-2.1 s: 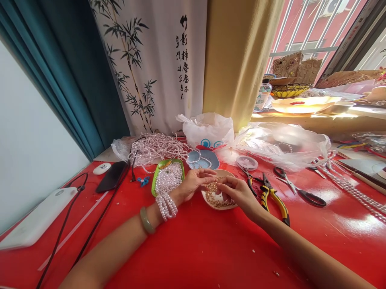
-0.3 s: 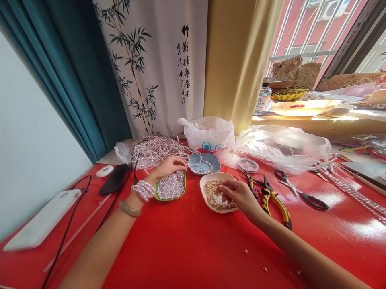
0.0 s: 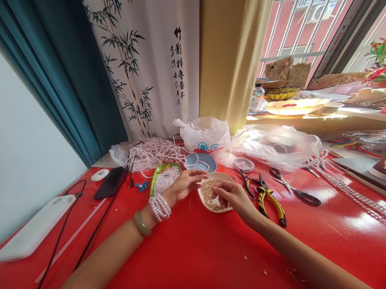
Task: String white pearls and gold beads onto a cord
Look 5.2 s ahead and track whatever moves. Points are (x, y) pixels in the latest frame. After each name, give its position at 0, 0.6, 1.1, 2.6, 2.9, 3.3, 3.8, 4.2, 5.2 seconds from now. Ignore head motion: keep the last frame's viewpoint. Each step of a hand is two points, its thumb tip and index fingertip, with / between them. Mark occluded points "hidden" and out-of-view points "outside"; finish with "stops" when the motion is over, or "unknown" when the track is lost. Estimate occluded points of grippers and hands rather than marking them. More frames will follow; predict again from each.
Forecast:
left hand: (205, 177)/(205, 173) (206, 181)/(205, 178) (207, 182)/(205, 179) (204, 208)/(205, 206) (203, 197)/(204, 198) (209, 182)/(209, 180) (208, 181)/(207, 178) stops

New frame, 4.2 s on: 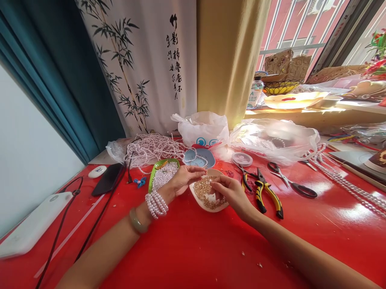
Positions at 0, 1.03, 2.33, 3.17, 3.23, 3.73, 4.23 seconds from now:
thin clear beading cord: (209, 181) (209, 181) (208, 174) (203, 172) (205, 171) (197, 170) (197, 179)
white pearl: hidden hidden hidden hidden hidden (185, 174) (194, 178)
left hand: (206, 175)/(205, 172) (206, 175)/(206, 171) (188, 166)/(189, 165) (175, 177)/(176, 175) (175, 177)/(176, 175) (186, 175)/(187, 175) (194, 182)/(194, 179)
right hand: (211, 183)/(214, 190) (211, 182)/(213, 189) (209, 175)/(209, 181) (204, 171)/(204, 178) (205, 170)/(206, 176) (199, 169)/(200, 173) (198, 180)/(199, 185)

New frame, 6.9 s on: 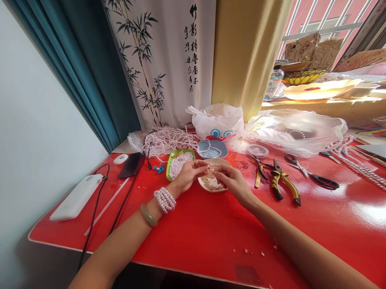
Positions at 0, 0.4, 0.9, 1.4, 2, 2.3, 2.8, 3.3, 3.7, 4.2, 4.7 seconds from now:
thin clear beading cord: (212, 170) (211, 170) (210, 170) (211, 169) (211, 169) (211, 167) (213, 169) (211, 171) (215, 168) (216, 167) (228, 160)
left hand: (209, 169)/(209, 165) (209, 169)/(209, 166) (208, 168)/(208, 166) (209, 169)/(210, 167) (209, 169)/(212, 168) (209, 169)/(212, 167) (211, 170)/(213, 168) (211, 169)/(212, 168) (196, 161)/(193, 163) (211, 188)/(213, 183) (218, 186)/(219, 181)
right hand: (213, 172)/(215, 177) (213, 171)/(215, 176) (212, 172)/(214, 177) (210, 172)/(212, 177) (213, 168)/(209, 174) (212, 169)/(210, 174) (213, 170)/(212, 171) (212, 172)/(211, 176) (216, 167)/(217, 172) (217, 167)/(218, 172) (229, 159)/(228, 164)

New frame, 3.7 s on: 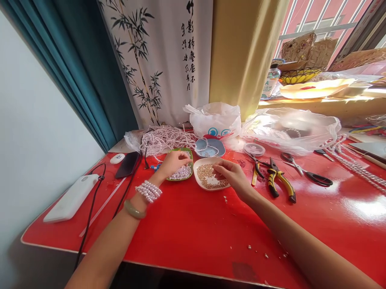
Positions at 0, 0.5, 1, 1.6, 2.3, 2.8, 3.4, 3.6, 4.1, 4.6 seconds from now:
thin clear beading cord: (213, 166) (214, 165) (225, 158) (224, 160) (214, 168) stops
left hand: (194, 160)/(191, 162) (208, 186)/(211, 181) (215, 184)/(217, 180) (213, 168)/(213, 168) (212, 165)/(211, 162) (213, 165)/(212, 162) (214, 166)/(214, 164) (214, 165)/(216, 163) (210, 159)/(210, 160) (188, 161)/(189, 160)
right hand: (214, 165)/(214, 170) (215, 165)/(216, 170) (226, 157)/(226, 162) (225, 159)/(225, 165) (216, 170)/(217, 174) (216, 170)/(217, 175) (216, 171)/(217, 175) (216, 170)/(216, 175) stops

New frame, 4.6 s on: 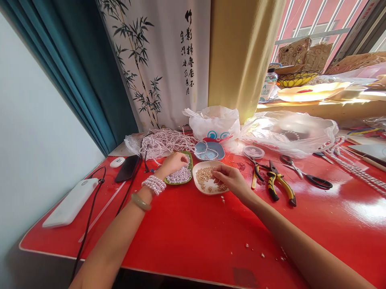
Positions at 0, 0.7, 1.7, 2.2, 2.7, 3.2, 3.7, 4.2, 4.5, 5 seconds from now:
left hand: (187, 165)/(188, 164) (207, 162)/(208, 160) (208, 164)/(209, 160) (210, 165)/(209, 161) (209, 165)/(209, 162) (210, 167)/(210, 164) (202, 174)/(205, 173) (204, 180)/(205, 181) (208, 168)/(209, 167) (206, 164)/(205, 161)

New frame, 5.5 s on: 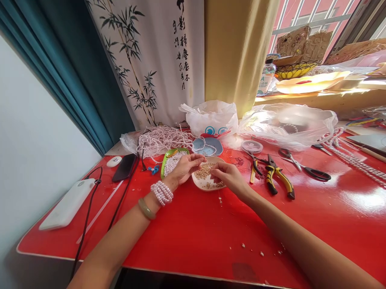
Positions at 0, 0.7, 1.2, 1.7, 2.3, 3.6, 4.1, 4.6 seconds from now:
white pearl: hidden hidden hidden hidden (197, 160) (204, 162) (204, 161) (206, 164)
left hand: (204, 161)/(204, 158) (204, 162)/(204, 159) (204, 161)/(204, 156) (179, 166)/(183, 167) (196, 162)/(196, 160) (205, 164)/(205, 162) stops

